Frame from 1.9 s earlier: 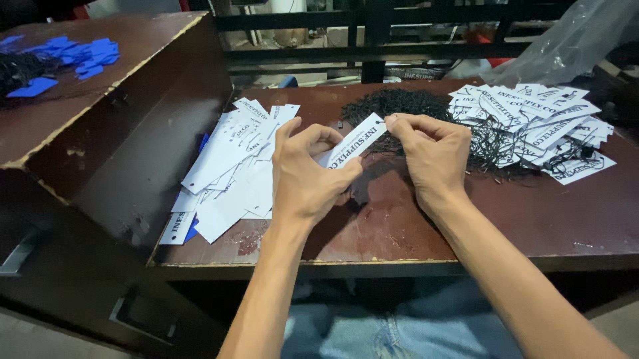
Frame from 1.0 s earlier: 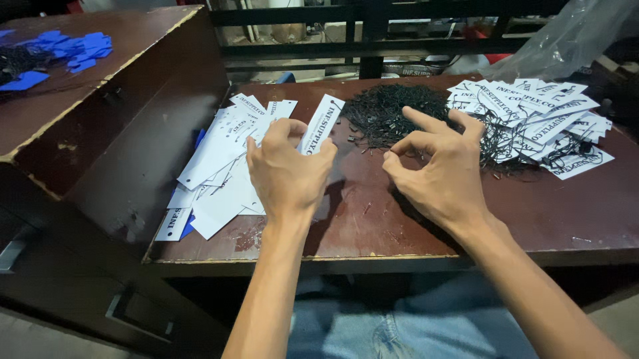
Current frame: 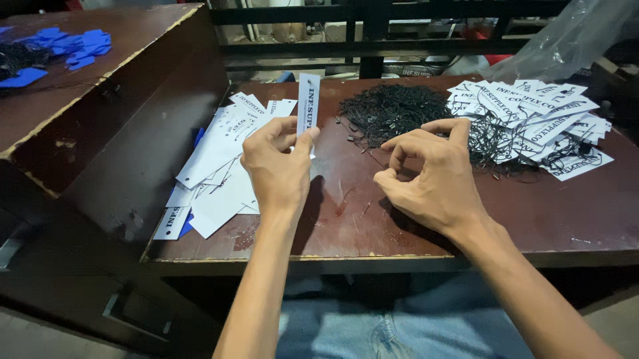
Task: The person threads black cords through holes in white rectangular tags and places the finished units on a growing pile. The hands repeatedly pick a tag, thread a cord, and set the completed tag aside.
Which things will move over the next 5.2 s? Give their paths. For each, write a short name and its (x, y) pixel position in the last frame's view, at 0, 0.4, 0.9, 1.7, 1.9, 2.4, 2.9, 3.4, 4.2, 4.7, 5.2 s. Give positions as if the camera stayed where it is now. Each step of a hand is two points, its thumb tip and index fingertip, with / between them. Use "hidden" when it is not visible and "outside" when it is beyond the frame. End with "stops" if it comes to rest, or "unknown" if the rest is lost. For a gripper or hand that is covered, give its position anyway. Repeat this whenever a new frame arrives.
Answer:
white printed tag: (308, 112) (310, 102) (315, 105) (334, 132) (334, 133) (330, 136) (347, 132) (342, 155) (367, 129) (517, 92) (524, 99)
thin black cord: (347, 137) (349, 147) (351, 157) (361, 159) (361, 159) (358, 153) (355, 144) (338, 162) (368, 135) (517, 96) hidden
left hand: (315, 133)/(309, 123) (316, 131)/(311, 118) (336, 131)/(325, 122) (373, 153)/(361, 148) (371, 156)/(360, 151) (359, 148)/(356, 151) (351, 144)/(313, 117) (319, 166)/(322, 147) (312, 165)/(310, 135) (314, 166)/(310, 141) (306, 157)/(303, 144)
right hand: (388, 176)/(399, 179) (378, 183)/(385, 186) (366, 188)/(375, 190) (371, 155)/(376, 152) (373, 160)/(377, 139) (358, 164)/(363, 153) (375, 160)/(375, 156) (373, 168)/(371, 155) (384, 148)/(391, 141) (530, 105)/(545, 102) (529, 117)/(547, 118)

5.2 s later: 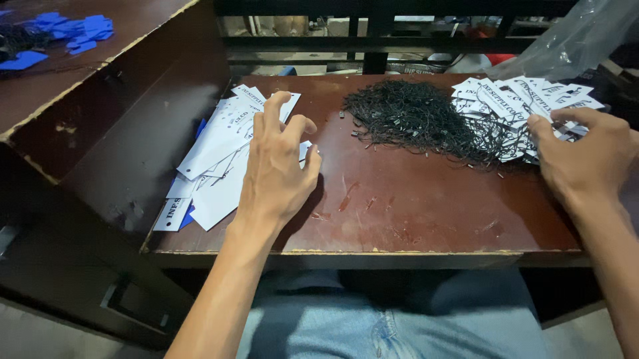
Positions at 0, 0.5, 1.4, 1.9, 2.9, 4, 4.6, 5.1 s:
thin black cord: hidden hidden hidden hidden hidden (375, 143) (382, 150) (346, 149)
left hand: (311, 151)/(309, 137) (311, 149)/(312, 138) (257, 119)/(250, 101) (275, 141)/(265, 125) (358, 138)/(351, 137) (362, 146)/(357, 142) (374, 153)/(374, 159) (294, 145)/(292, 152)
right hand: (535, 117)/(552, 118) (554, 112)/(554, 112) (402, 143)/(404, 125) (399, 141)/(398, 125) (402, 142)/(400, 142) (391, 146)/(387, 140) (382, 145)/(377, 133) (402, 136)/(406, 135)

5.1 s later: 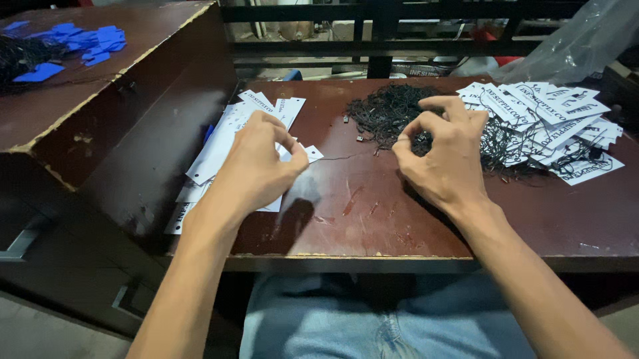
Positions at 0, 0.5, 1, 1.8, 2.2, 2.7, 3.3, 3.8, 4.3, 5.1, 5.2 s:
white printed tag: (244, 128) (244, 128) (244, 128) (246, 126) (247, 125) (264, 97) (318, 111) (339, 137) (340, 163) (351, 152) (349, 147)
thin black cord: (349, 156) (383, 151) (378, 163) (372, 174) (371, 175) (372, 175) stops
left hand: (298, 152)/(296, 158) (375, 137)/(373, 147) (369, 137)/(370, 146) (242, 160)/(232, 149) (247, 150)/(239, 132) (263, 104)/(273, 87) (297, 93)/(288, 77) (319, 147)/(328, 123) (343, 173)/(341, 163) (352, 163)/(344, 145) (353, 159)/(352, 132)
right hand: (405, 143)/(409, 141) (388, 152)/(387, 137) (383, 147)/(387, 146) (385, 149)/(387, 150) (385, 150)/(387, 151) (386, 148)/(388, 156) (378, 161)/(377, 164) (383, 158)/(380, 160) (385, 158)/(383, 161) (388, 155)/(384, 153) (392, 151)/(388, 144)

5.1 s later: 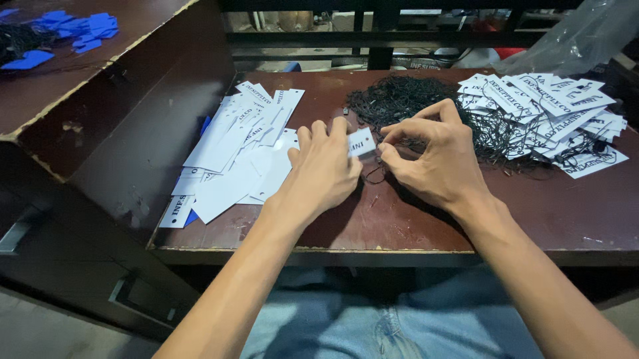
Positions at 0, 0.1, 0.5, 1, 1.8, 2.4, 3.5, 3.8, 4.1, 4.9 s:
white printed tag: (350, 146) (349, 140) (359, 131) (365, 138) (384, 131) (390, 138) (372, 151) (374, 149) (361, 142) (286, 124)
thin black cord: (375, 170) (377, 169) (378, 161) (382, 152) (388, 142) (392, 133) (403, 123) (405, 124) (396, 123) (349, 118)
left hand: (351, 156)/(344, 139) (352, 153)/(352, 125) (367, 140)/(370, 111) (362, 148)/(369, 129) (381, 119)/(379, 148) (387, 123)/(376, 152) (365, 176)/(369, 140) (366, 174)/(372, 138) (350, 167)/(355, 130) (285, 145)/(278, 116)
right hand: (388, 148)/(384, 146) (393, 144)/(388, 137) (392, 136)/(388, 130) (395, 132)/(390, 122) (397, 134)/(391, 123) (399, 134)/(394, 128) (409, 129)/(399, 129) (410, 125)/(402, 123) (413, 119)/(409, 116) (405, 128)/(401, 127)

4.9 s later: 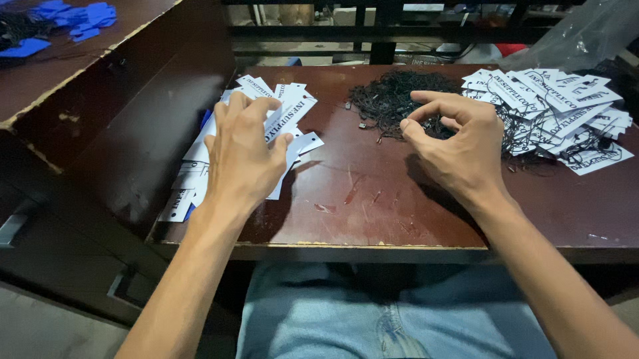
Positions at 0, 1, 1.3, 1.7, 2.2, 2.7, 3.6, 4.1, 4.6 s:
white printed tag: (288, 118) (287, 98) (301, 105) (308, 94) (352, 109) (360, 111) (357, 110) (377, 97) (546, 76)
thin black cord: (351, 112) (344, 100) (344, 110) (344, 107) (376, 138) (381, 143) (376, 125) (378, 103) (546, 80)
left hand: (287, 139)/(279, 109) (291, 126)/(281, 112) (318, 111)/(290, 111) (324, 95)/(319, 101) (370, 122)/(355, 122) (376, 121)/(366, 118) (375, 117)/(361, 112) (332, 109)/(317, 110) (277, 121)/(264, 128)
right hand: (409, 122)/(405, 121) (405, 126)/(404, 128) (407, 127)/(405, 129) (406, 132)/(402, 132) (393, 121)/(394, 105) (403, 135)/(390, 127) (385, 135)/(396, 112) (401, 123)/(410, 105) (551, 85)/(562, 89)

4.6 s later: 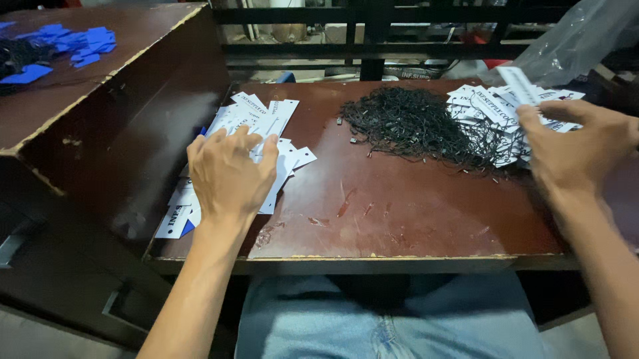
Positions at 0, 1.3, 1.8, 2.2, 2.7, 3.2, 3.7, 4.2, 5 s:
white printed tag: (523, 93) (518, 105) stops
thin black cord: hidden hidden hidden (373, 145) (388, 169) (358, 141) (347, 163) (335, 170) (348, 166)
left hand: (271, 138)/(259, 145) (289, 147)/(290, 142) (366, 153)/(368, 151) (359, 148)/(352, 143) (378, 154)/(381, 160) (315, 146)/(311, 154) (280, 138)/(283, 143) (286, 137)/(286, 143) (313, 147)/(316, 149)
right hand: (528, 101)/(538, 104) (397, 155)/(398, 149) (393, 151)/(392, 147) (396, 150)/(407, 144) (383, 164)/(379, 147) (402, 142)/(407, 138) (428, 143)/(422, 133) (380, 157)/(390, 156) (389, 158)/(384, 144)

